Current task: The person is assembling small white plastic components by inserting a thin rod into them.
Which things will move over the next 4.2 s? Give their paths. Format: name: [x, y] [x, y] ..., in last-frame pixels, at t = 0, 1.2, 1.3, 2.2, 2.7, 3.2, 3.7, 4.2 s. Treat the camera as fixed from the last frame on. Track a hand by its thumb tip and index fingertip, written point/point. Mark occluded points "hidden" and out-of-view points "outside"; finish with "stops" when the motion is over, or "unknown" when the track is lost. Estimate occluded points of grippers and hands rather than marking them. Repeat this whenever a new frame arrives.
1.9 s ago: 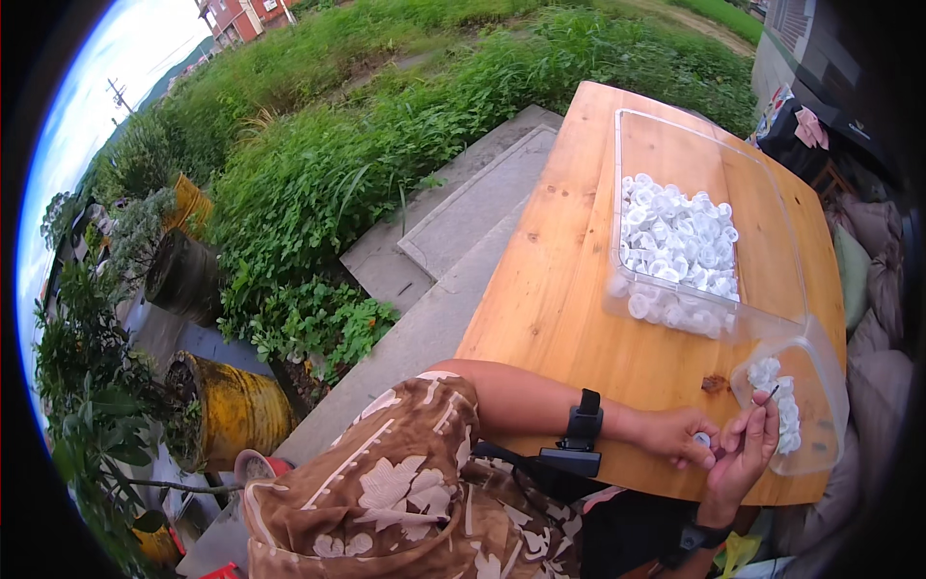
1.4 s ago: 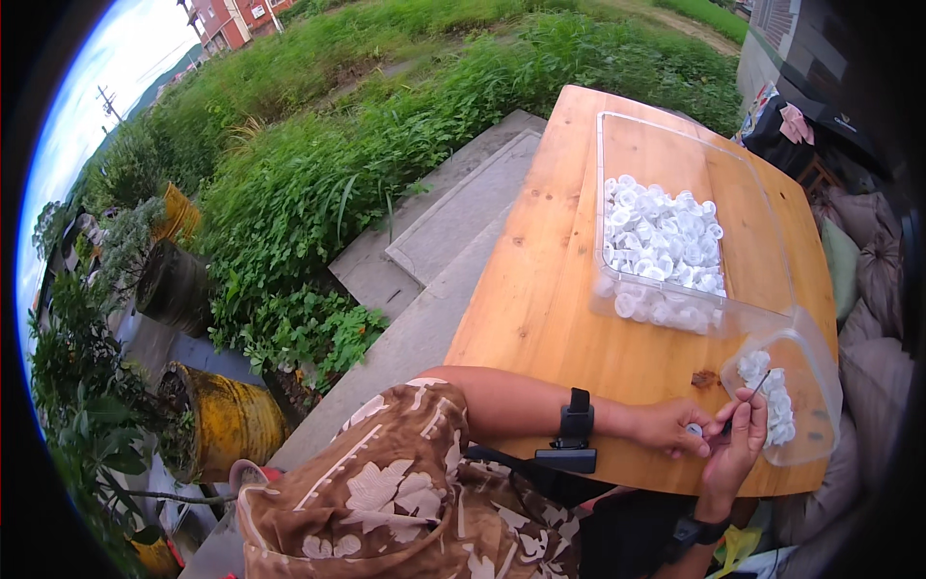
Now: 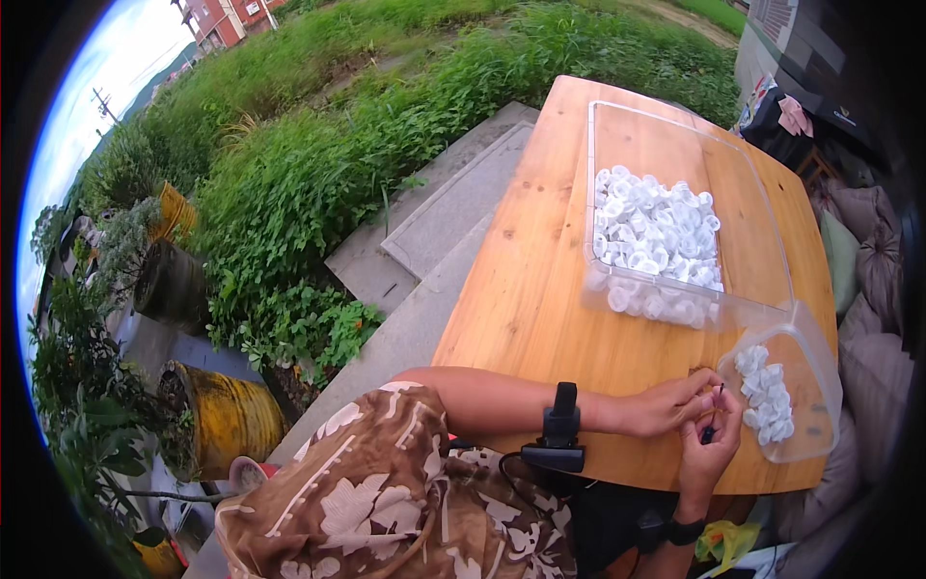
thin metal rod tool with dark handle: [715, 408] [699, 438] [699, 437] [699, 430] [699, 429] [708, 428] stops
left hand: [714, 398]/[721, 393] [685, 418]/[693, 408] [686, 419]/[694, 411] [686, 422]/[691, 423] [685, 423]/[691, 417] [686, 423]/[693, 417] [682, 424]/[696, 417] [681, 430]/[697, 417]
right hand: [682, 418]/[716, 390] [671, 429]/[696, 409] [674, 429]/[695, 410] [680, 430]/[696, 415] [684, 429]/[691, 418] [695, 427]/[697, 420] [697, 431]/[701, 421] [690, 426]/[695, 423]

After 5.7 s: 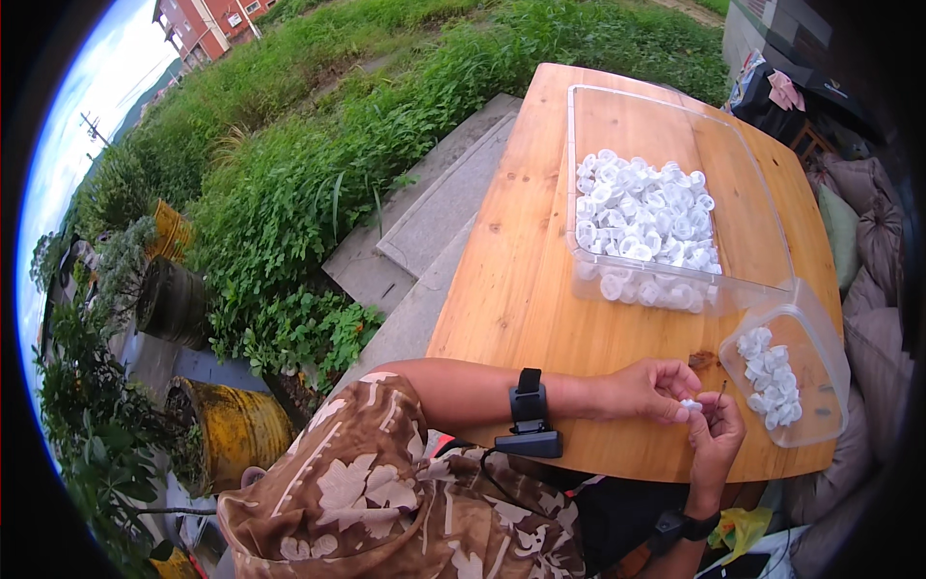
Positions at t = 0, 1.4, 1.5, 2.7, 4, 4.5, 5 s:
small white plastic component: [690, 405] [691, 381] stops
thin metal rod tool with dark handle: [719, 401] [725, 392] [720, 394] [693, 390] hidden hidden [700, 389]
left hand: [683, 414]/[694, 392] [683, 379]/[695, 373] stops
right hand: [693, 408]/[701, 401] [722, 409]/[723, 384] [720, 412]/[721, 386] [707, 434]/[704, 395] [702, 433]/[697, 392] [696, 427]/[696, 396] [719, 434]/[711, 397]

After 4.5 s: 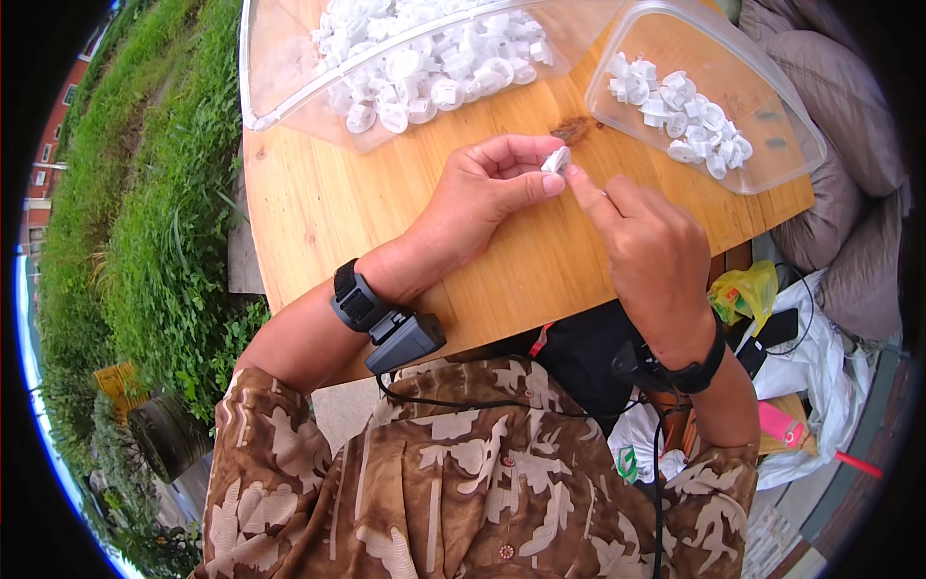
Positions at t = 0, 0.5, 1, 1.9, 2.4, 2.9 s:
small white plastic component: [556, 162] [563, 166] [563, 172] [565, 178] [572, 176] [571, 183]
left hand: [552, 180]/[556, 149] [549, 173]/[563, 146] [549, 172]/[568, 154] [552, 175]/[570, 162] stops
right hand: [610, 216]/[584, 178] [648, 213]/[604, 169] [637, 211]/[599, 172] [626, 213]/[599, 180] [648, 215]/[621, 178] [631, 216]/[599, 183]

